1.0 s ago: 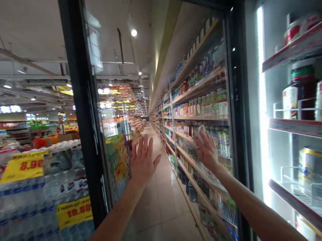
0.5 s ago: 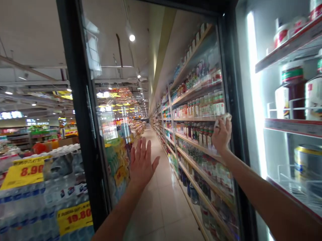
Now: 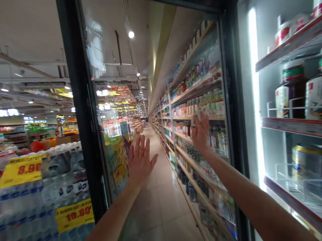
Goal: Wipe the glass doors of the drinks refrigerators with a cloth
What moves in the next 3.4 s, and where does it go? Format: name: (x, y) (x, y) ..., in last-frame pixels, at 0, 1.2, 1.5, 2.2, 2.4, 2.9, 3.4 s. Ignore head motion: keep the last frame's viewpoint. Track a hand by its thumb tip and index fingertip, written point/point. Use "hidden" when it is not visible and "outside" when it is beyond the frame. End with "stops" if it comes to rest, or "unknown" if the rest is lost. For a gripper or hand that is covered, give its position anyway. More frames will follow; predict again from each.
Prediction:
small whitish cloth: (198, 116) (196, 124) (188, 132) (155, 164) (185, 128) (155, 156) (167, 143)
framed glass refrigerator door: (162, 149) (164, 150) (165, 152) (160, 155) (161, 155) (160, 156) (162, 151)
left hand: (156, 153)/(149, 139) (158, 157)/(151, 141) (158, 158)/(153, 142) (142, 172)/(139, 154) (141, 172)/(139, 154) (142, 175)/(140, 156) (144, 169)/(135, 151)
right hand: (196, 129)/(194, 118) (193, 138)/(194, 125) (190, 146)/(184, 135) (169, 166)/(156, 166) (182, 146)/(178, 133) (170, 163)/(157, 160) (176, 155)/(165, 149)

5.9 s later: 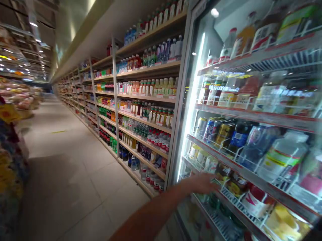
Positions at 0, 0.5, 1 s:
framed glass refrigerator door: (236, 137) (214, 121) (203, 113)
left hand: (219, 188)/(220, 180) (238, 134)/(230, 142) (218, 96)/(216, 82)

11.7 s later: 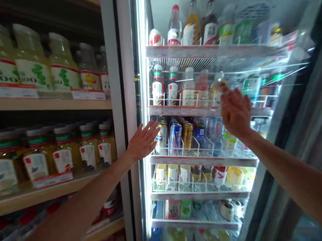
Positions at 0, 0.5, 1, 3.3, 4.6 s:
small whitish cloth: (221, 88) (287, 85) (249, 91) (184, 91) (181, 116)
left hand: (155, 140)/(161, 128) (165, 137)/(172, 124) (193, 127)/(200, 112) (190, 115)/(192, 98) (179, 133)/(183, 120)
right hand: (219, 111)/(217, 101) (256, 111)/(259, 95) (250, 113)/(268, 93) (243, 119)/(250, 104) (244, 122)/(247, 108)

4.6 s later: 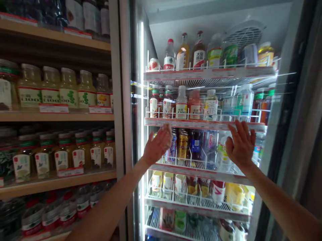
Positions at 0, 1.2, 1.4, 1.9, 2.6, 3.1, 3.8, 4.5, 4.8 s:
small whitish cloth: (167, 130) (201, 113) (171, 89) (225, 105) (209, 93) (196, 119) (215, 121) (250, 129) (263, 137)
left hand: (165, 144)/(167, 133) (181, 120)/(177, 116) (184, 110)/(183, 99) (208, 113)/(213, 101) (185, 131)/(179, 112) (182, 135)/(177, 118) (177, 151)/(173, 137) stops
right hand: (227, 138)/(228, 125) (229, 140)/(231, 125) (228, 139)/(230, 125) (228, 137)/(229, 124) (205, 114)/(203, 102) (212, 132)/(210, 119) (218, 142)/(221, 130) (226, 148)/(234, 136) (233, 152)/(241, 141)

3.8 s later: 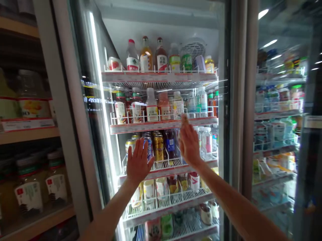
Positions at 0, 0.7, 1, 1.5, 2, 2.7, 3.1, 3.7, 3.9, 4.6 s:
small whitish cloth: (184, 120) (210, 123) (218, 128) (195, 129) (160, 154) (128, 166) (107, 182) (167, 137) (168, 168) (225, 144)
left hand: (154, 156)/(148, 143) (154, 156)/(148, 143) (155, 156)/(148, 143) (153, 166)/(148, 154) (153, 166)/(148, 154) (118, 196)/(112, 183) (105, 198)/(95, 184) (151, 181)/(146, 165) (164, 179)/(162, 163) (190, 170)/(189, 156)
right hand: (189, 139)/(190, 128) (195, 142)/(200, 131) (201, 145)/(205, 134) (187, 151)/(188, 140) (177, 166)/(169, 159) (145, 173)/(134, 166) (125, 181)/(111, 177) (175, 163)/(166, 155) (184, 171)/(171, 166) (222, 161)/(223, 153)

